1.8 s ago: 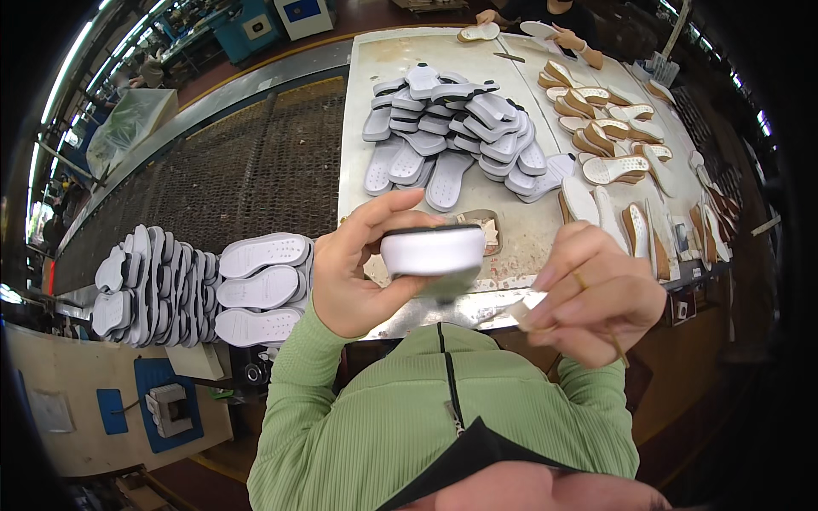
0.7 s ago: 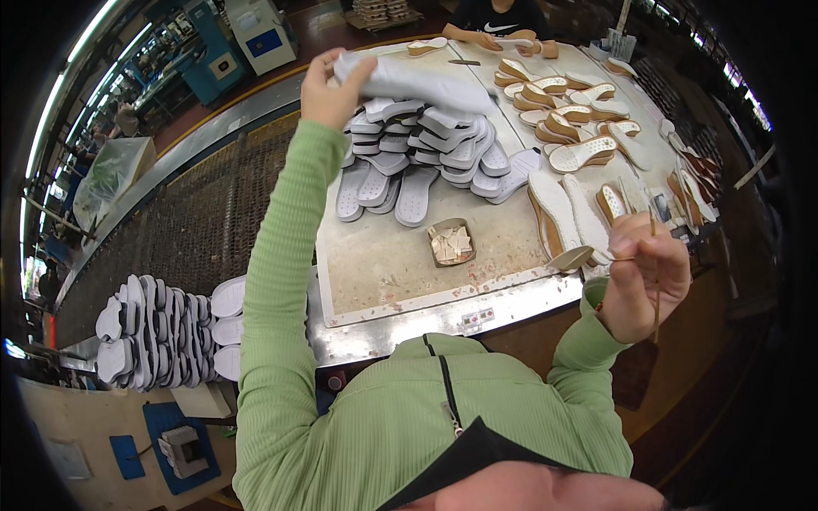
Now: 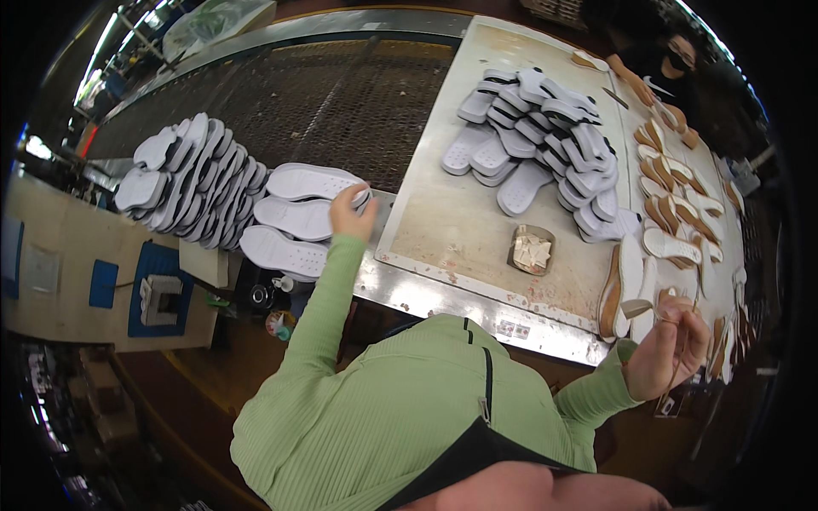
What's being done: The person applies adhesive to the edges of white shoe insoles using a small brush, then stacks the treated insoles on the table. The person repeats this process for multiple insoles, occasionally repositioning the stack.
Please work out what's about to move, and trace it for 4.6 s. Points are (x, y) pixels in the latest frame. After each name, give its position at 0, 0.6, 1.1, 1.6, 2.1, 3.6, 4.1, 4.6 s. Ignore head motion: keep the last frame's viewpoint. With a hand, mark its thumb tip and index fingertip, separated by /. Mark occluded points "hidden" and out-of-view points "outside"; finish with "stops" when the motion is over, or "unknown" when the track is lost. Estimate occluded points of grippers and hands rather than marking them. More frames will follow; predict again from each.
thin yellow brush: (680, 342) (660, 314) (651, 288) (650, 298) (652, 302) (551, 224) (536, 228) (536, 228)
small beige heel template: (638, 307) (599, 276) (587, 272) (586, 273) (590, 275) (511, 198) (495, 186) (493, 187)
white shoe sole: (284, 252) (284, 253) (258, 245) (405, 216) (414, 222) (534, 290) (524, 284) (522, 284)
white shoe sole: hidden hidden (290, 252) (415, 238) (426, 266) stops
left hand: (375, 201)/(363, 187) (325, 264)/(318, 277) (284, 275)/(286, 273) (367, 253)/(367, 245) (360, 244)/(344, 231) (500, 202)/(503, 170) (489, 204)/(491, 168) (491, 207)/(490, 169)
right hand: (664, 328)/(688, 313) (634, 292)/(655, 271) (617, 281)/(640, 259) (615, 284)/(641, 260) (618, 287)/(639, 267) (525, 189)/(528, 171) (511, 203)/(517, 182) (508, 203)/(513, 182)

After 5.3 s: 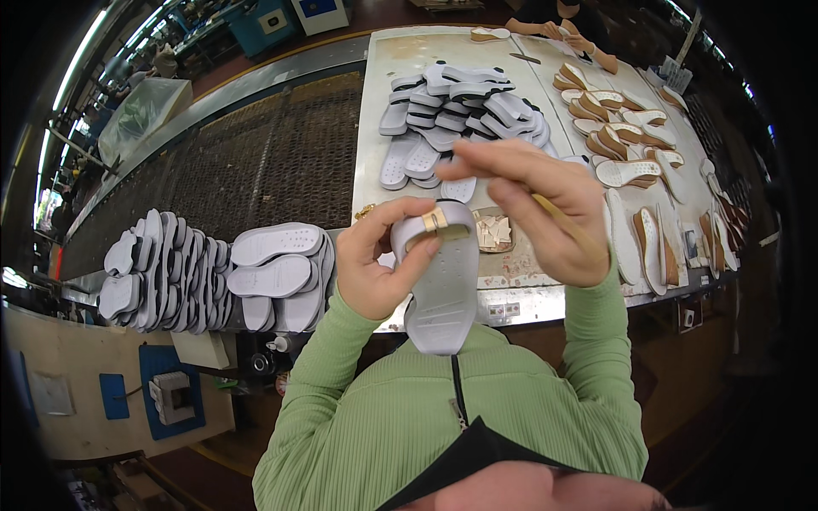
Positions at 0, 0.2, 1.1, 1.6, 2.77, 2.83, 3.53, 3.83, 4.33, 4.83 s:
thin yellow brush: (552, 211) (563, 200) (479, 178) (512, 262) (570, 271) (568, 271) (562, 222) (547, 213) (537, 203) (521, 197)
small beige heel template: (437, 225) (447, 243) (445, 251) (439, 246) (490, 270) (489, 269) (483, 204) (470, 202) (478, 207) (476, 209)
white shoe sole: (440, 278) (445, 284) (445, 295) (441, 285) (474, 76) stops
white shoe sole: hidden hidden hidden hidden (388, 263) (389, 262) (445, 232) (456, 259) (444, 264) (415, 263)
left hand: (433, 243)/(423, 204) (440, 260)/(437, 219) (439, 264)/(440, 227) (444, 254)/(420, 204) (410, 214)/(382, 185) (408, 231)/(381, 202) (435, 185)/(426, 138) (458, 224)/(457, 166) (437, 218)/(429, 180) (399, 224)/(391, 206)
right hand: (491, 195)/(462, 159) (495, 203)/(469, 180) (449, 234)/(457, 219) (464, 255)/(459, 235) (520, 272)/(527, 254) (517, 271)/(524, 252) (515, 218)/(520, 189) (496, 192)/(494, 168) (496, 193)/(495, 172) (493, 199)/(494, 184)

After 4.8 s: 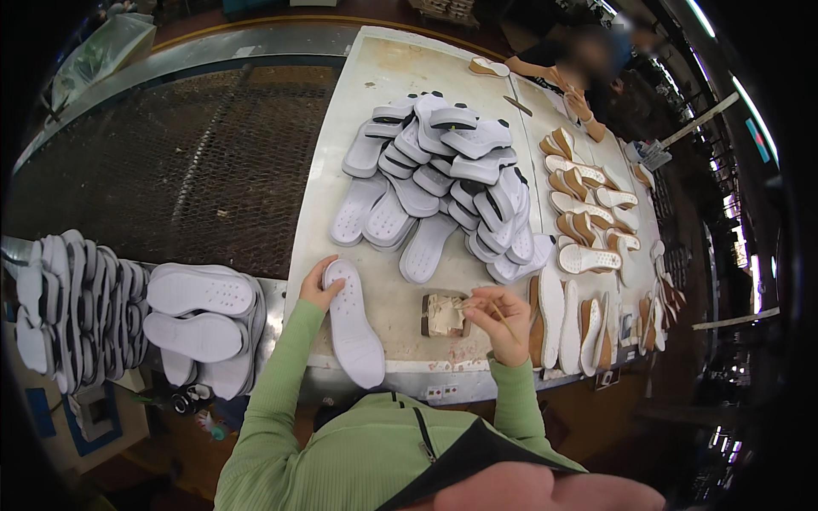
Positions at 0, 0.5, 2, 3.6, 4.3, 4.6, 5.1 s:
thin yellow brush: (501, 317) (459, 291) (483, 369) (467, 387) (543, 475) (545, 458) (545, 475)
small beige heel template: (447, 317) (410, 298) (433, 365) (413, 375) (445, 457) (446, 461) (444, 444)
white shoe sole: (353, 323) (353, 335) (388, 372) (390, 393) (407, 432) (406, 435) (406, 422)
left hand: (344, 284)/(336, 258) (344, 290)/(335, 268) (411, 375)/(419, 309) (419, 372)/(421, 329) (425, 458)/(443, 452) (424, 460)/(449, 453) (426, 448)/(432, 428)
right hand: (470, 311)/(474, 292) (429, 291)/(428, 275) (449, 356)/(453, 334) (443, 384)/(456, 376) (501, 498)/(506, 489) (481, 499)/(506, 486) (496, 476)/(507, 474)

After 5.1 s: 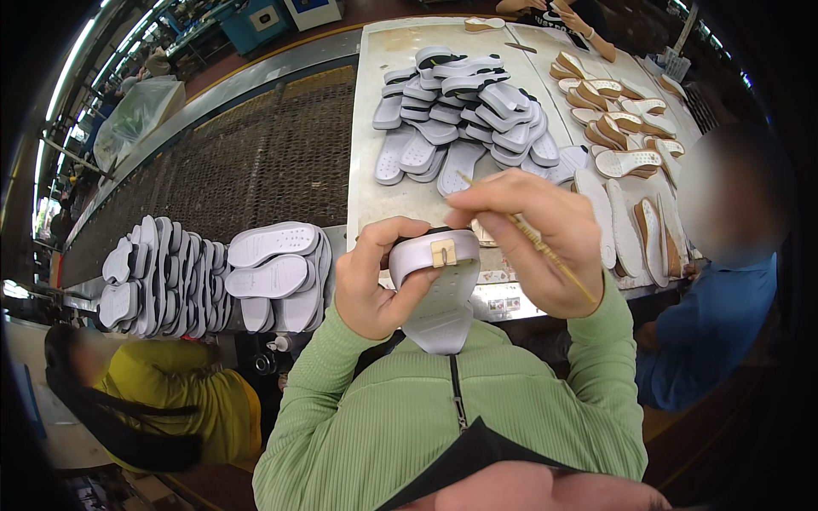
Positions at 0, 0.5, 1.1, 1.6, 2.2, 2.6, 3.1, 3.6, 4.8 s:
thin yellow brush: (527, 235) (558, 285) (597, 282) (577, 255) (550, 241) (570, 237) (573, 235) (566, 240) (560, 245)
small beige heel template: (442, 257) (476, 296) (519, 283) (504, 261) (487, 242) (514, 211) hidden hidden (493, 223)
white shoe sole: (437, 290) (412, 261) (466, 60) stops
white shoe sole: (266, 277) (266, 277) (266, 277) (266, 277) (259, 281) (256, 272) (261, 233) (305, 226) (402, 249)
stack of white shoe soles: (274, 243) (274, 243) (274, 243) (274, 243) (274, 243) (274, 243) (257, 253) (263, 216) (372, 232)
stack of white shoe soles: (299, 308) (299, 308) (299, 308) (299, 308) (299, 308) (299, 308) (299, 308) hidden (308, 280)
left hand: (430, 270)/(417, 227) (402, 204)/(384, 178) (439, 35)/(411, 13) (385, 268)/(381, 257) (271, 280)/(273, 285) (266, 274)/(266, 277) (271, 238)/(269, 265) (311, 233)/(320, 226) (329, 283)/(311, 280)
right hand: (467, 238)/(462, 215) (505, 290)/(510, 273) (549, 279)/(562, 265) (534, 258)/(543, 238) (503, 244)/(507, 224) (528, 241)/(537, 221) (537, 237)/(544, 217) (530, 240)/(537, 219) (520, 245)/(526, 224)

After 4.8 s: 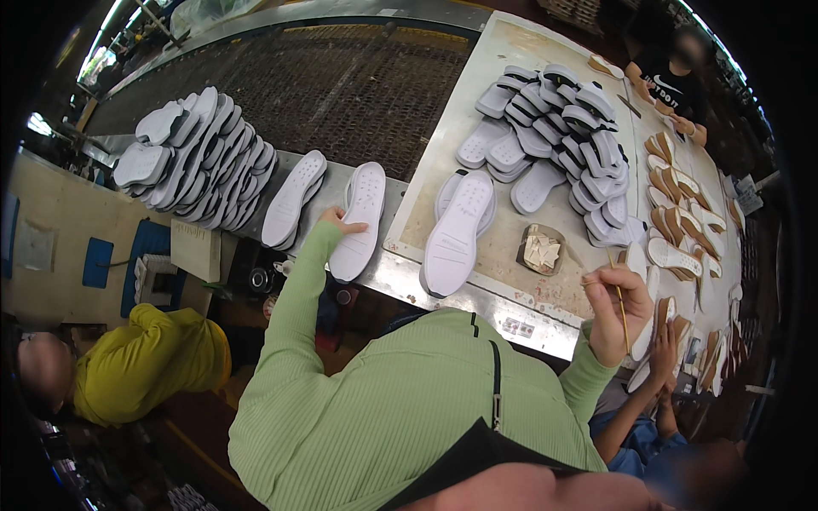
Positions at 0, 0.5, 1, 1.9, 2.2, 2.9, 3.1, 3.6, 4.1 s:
thin yellow brush: (621, 308) (620, 304) (617, 299) (619, 311) (617, 316) (642, 324) (639, 318) (626, 295) (587, 223)
small beige heel template: (576, 259) (563, 285) (556, 269) (576, 282) (578, 289) (623, 277) (613, 271) (591, 254) (555, 206)
white shoe sole: (458, 234) (458, 234) (458, 234) (458, 234) (458, 234) (469, 229) (493, 220) (533, 275) (526, 281)
stack of white shoe soles: (358, 221) (405, 221) (415, 263) (415, 263) (415, 263) (415, 263) (415, 263) hidden hidden
stack of white shoe soles: (294, 198) (294, 198) (296, 197) (415, 213) (417, 240) stops
left hand: (366, 231)/(347, 219) (406, 226)/(393, 209) (292, 211)/(271, 203) (399, 212)/(384, 192) (463, 200)/(456, 167) (484, 191)/(477, 159) (492, 173)/(495, 136) (538, 231)/(553, 181) (532, 228)/(546, 177)
right hand: (589, 290)/(604, 276) (586, 287)/(601, 273) (585, 285)/(597, 271) (590, 291)/(601, 278) (593, 297)/(602, 284) (626, 301)/(642, 291) (623, 294)/(636, 282) (605, 263)/(611, 248) (567, 200)/(569, 188)

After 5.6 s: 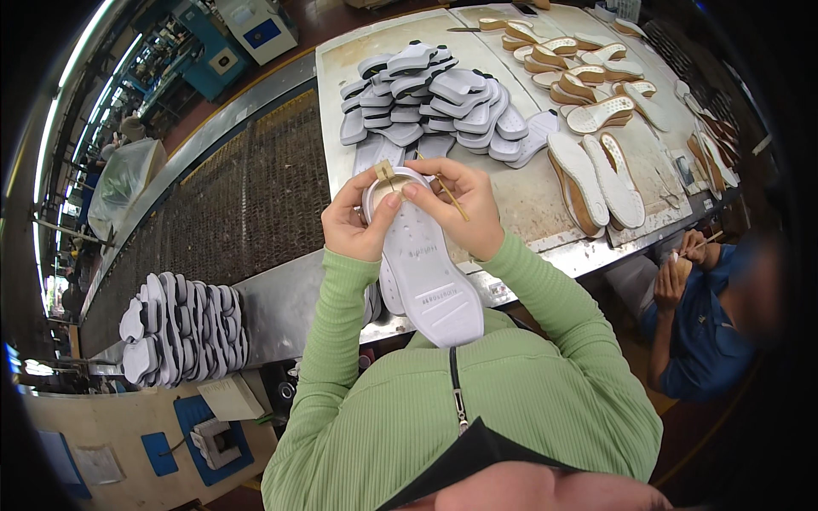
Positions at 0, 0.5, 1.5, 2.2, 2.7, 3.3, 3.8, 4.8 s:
thin yellow brush: (449, 195) (432, 178) (480, 149) (497, 208) (561, 206) (615, 234) (634, 246) (608, 227)
small beige heel template: (387, 183) (389, 187) (438, 241) (432, 227) (479, 231) (567, 212) (584, 221) (560, 217)
white shoe sole: (426, 258) (430, 260) (442, 286) (437, 275) (404, 260) (354, 187) (451, 197) (384, 162)
stack of white shoe soles: (391, 291) (391, 291) (391, 291) (391, 291) (391, 291) (391, 291) (391, 291) (396, 247)
left hand: (394, 196)/(383, 170) (409, 199)/(395, 164) (432, 253)/(425, 216) (429, 244)/(400, 196) (370, 210)/(348, 187) (302, 214)/(299, 198) (386, 196)/(394, 171) (394, 284)/(423, 277)
right hand: (412, 192)/(408, 171) (416, 185)/(409, 171) (437, 220)/(454, 209) (451, 202)/(430, 186) (515, 213)/(515, 189) (581, 217)/(587, 197) (605, 222)/(612, 205) (577, 213)/(582, 194)

